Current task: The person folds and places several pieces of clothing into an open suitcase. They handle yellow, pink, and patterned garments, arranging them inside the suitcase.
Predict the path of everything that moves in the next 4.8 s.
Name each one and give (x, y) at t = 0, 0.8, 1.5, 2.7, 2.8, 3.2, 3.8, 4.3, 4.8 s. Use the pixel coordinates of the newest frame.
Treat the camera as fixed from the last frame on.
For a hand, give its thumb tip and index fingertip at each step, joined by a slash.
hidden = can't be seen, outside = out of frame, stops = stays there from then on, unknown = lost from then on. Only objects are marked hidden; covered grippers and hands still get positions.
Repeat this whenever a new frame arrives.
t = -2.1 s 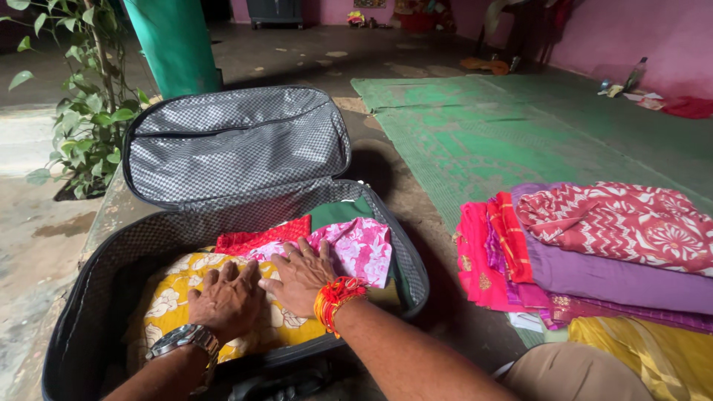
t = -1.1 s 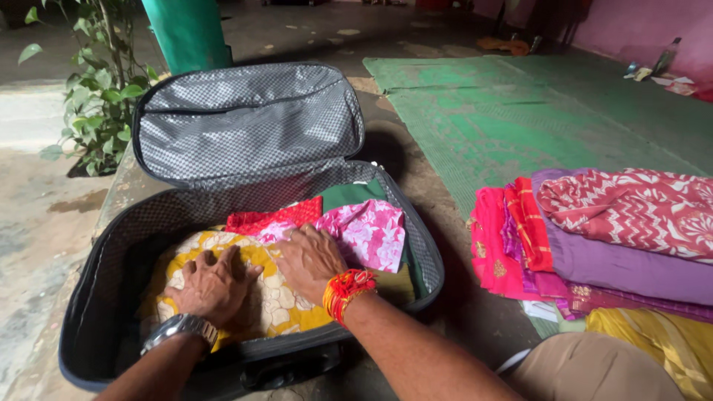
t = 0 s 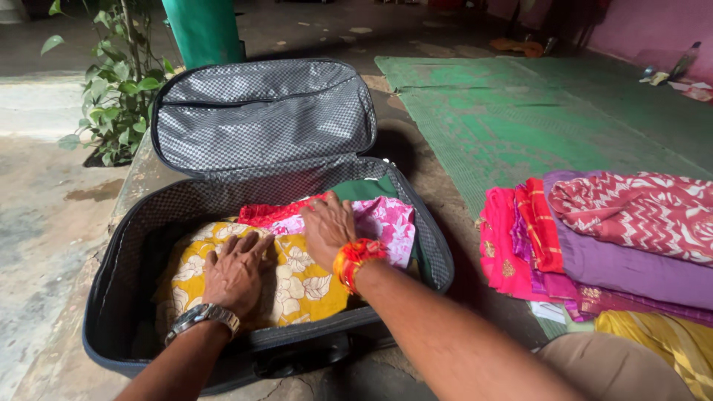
yellow floral garment: (263, 278) (263, 278) (254, 279) (257, 275) (255, 273) (259, 268) stops
left hand: (252, 262)/(268, 237) (268, 257)/(258, 236) (240, 248)/(227, 238) (274, 267)/(273, 259) (271, 268)/(272, 259) (270, 275)/(271, 272) (261, 305)/(269, 275) (248, 293)/(201, 273) (267, 289)/(253, 286)
right hand: (307, 227)/(305, 211) (271, 236)/(273, 225) (260, 272)/(263, 240) (285, 289)/(293, 269) (281, 313)/(285, 274) (293, 326)/(280, 292) (292, 316)/(279, 302) (289, 300)/(287, 295) (289, 275)/(290, 273)

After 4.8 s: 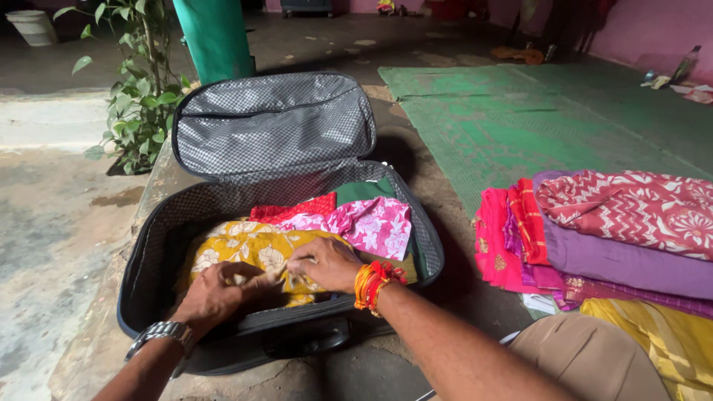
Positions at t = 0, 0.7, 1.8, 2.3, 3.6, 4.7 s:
yellow floral garment: (265, 258) (267, 262) (261, 263) (255, 259) (251, 271) (256, 220)
left hand: (271, 280)/(259, 279) (263, 304)/(262, 293) (265, 289)/(256, 284) (254, 271)/(222, 231) (240, 273)/(241, 237) (230, 173)/(207, 160)
right hand: (293, 268)/(294, 267) (313, 256)/(321, 230) (313, 255)/(315, 239) (294, 269)/(290, 242) (283, 276)/(270, 251) (309, 237)/(314, 213)

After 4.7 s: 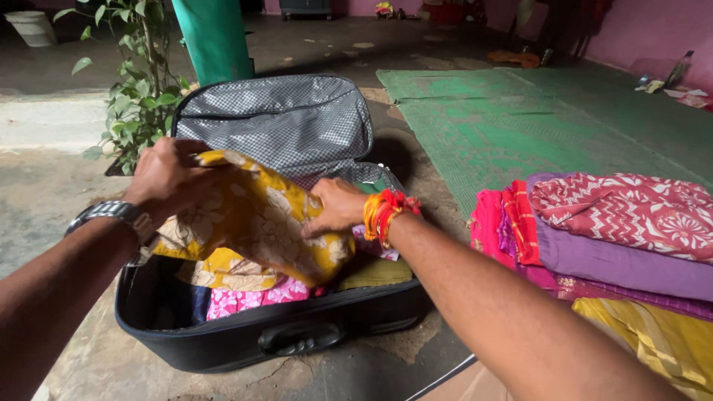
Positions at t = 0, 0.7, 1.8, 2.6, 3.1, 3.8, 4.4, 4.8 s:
yellow floral garment: (256, 217) (269, 212) (288, 213) (310, 207) (321, 186) (325, 181) (325, 193) (317, 198)
left hand: (231, 170)/(208, 158) (205, 184)/(180, 194) (252, 143)/(264, 140) (294, 118)/(302, 124) (237, 167)/(263, 182) (302, 245)/(307, 238) (205, 232)/(221, 206) (181, 175)/(203, 154)
right hand: (308, 234)/(313, 210) (324, 179)/(319, 176) (303, 167)/(295, 148) (292, 175)/(307, 152) (344, 146)/(347, 143) (345, 119)/(349, 121) (356, 126)/(365, 131) (347, 133)/(353, 137)

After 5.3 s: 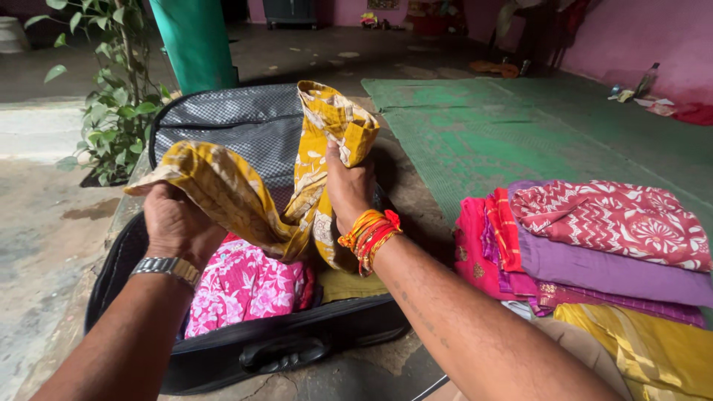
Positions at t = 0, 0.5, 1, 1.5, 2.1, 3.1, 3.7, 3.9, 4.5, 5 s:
yellow floral garment: (295, 206) (279, 200) (253, 169) (225, 188) (249, 212) (251, 198) (322, 130) (316, 121) (265, 210) (281, 269)
left hand: (175, 167)/(202, 149) (184, 162)/(222, 149) (210, 157)/(250, 145) (170, 141)/(227, 148) (188, 190)/(202, 190) (186, 140)/(215, 133) (294, 65)/(324, 61) (278, 57)/(305, 51) (172, 181)/(196, 173) (218, 270)/(224, 263)
right hand: (331, 142)/(342, 153) (320, 150)/(329, 168) (262, 159)/(274, 163) (202, 199)/(221, 152) (198, 251)/(210, 216) (338, 210)/(336, 211) (356, 189)/(333, 185) (358, 182)/(327, 182) (343, 208)/(342, 199) (337, 232)/(337, 218)

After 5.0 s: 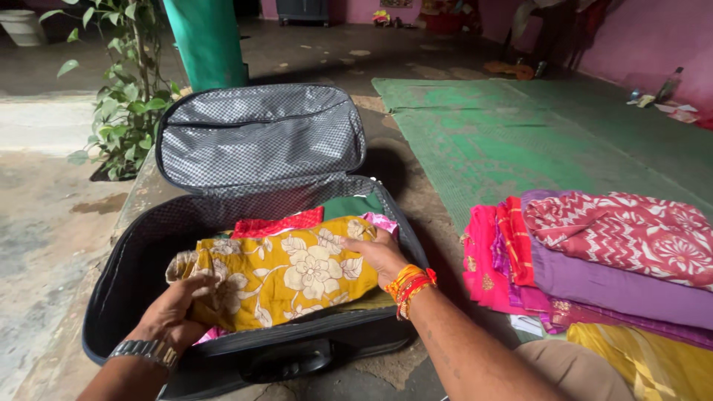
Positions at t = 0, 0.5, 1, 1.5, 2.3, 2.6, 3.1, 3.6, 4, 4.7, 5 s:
yellow floral garment: (281, 276) (283, 274) (282, 272) (286, 274) (284, 263) (284, 273) (289, 267) (288, 252) (285, 272) stops
left hand: (217, 275)/(224, 268) (237, 279)/(233, 284) (233, 271)/(230, 276) (236, 283)/(230, 291) (226, 275)/(229, 264) (230, 286)/(229, 287) (236, 278)/(242, 282) (222, 268)/(227, 269) (225, 279)/(227, 282) (224, 276)/(223, 278) (225, 286)/(224, 293)
right hand: (340, 240)/(340, 226) (334, 246)/(334, 236) (334, 239)/(354, 223) (340, 246)/(351, 237) (353, 225)/(347, 221) (348, 235)/(337, 233) (346, 223)/(330, 222) (360, 203)/(338, 206) (345, 227)/(331, 226) (341, 240)/(330, 232) (344, 239)/(336, 231)

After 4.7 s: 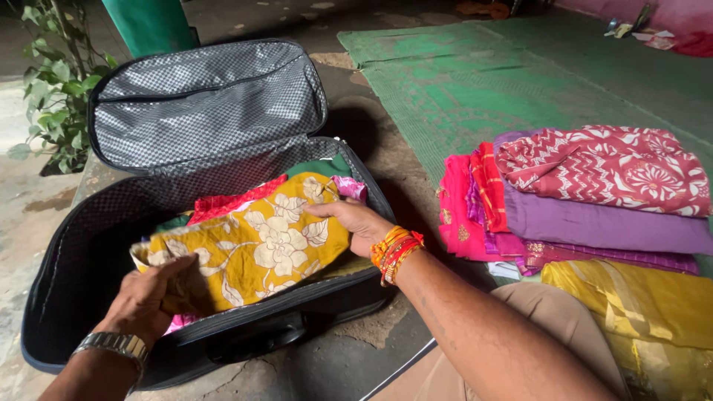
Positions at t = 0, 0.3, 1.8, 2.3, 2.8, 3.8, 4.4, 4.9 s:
left hand: (190, 258)/(191, 260) (193, 268)/(196, 276) (164, 236)/(189, 243) (125, 221)/(188, 236) (193, 246)/(191, 242) (204, 240)/(203, 252) (182, 251)/(181, 250) (218, 241)/(213, 253)
right hand: (308, 207)/(297, 200) (312, 205)/(305, 198) (324, 177)/(304, 190) (313, 179)/(303, 191) (288, 221)/(302, 194) (307, 193)/(298, 190) (308, 195)/(313, 182) (304, 207)/(322, 185)

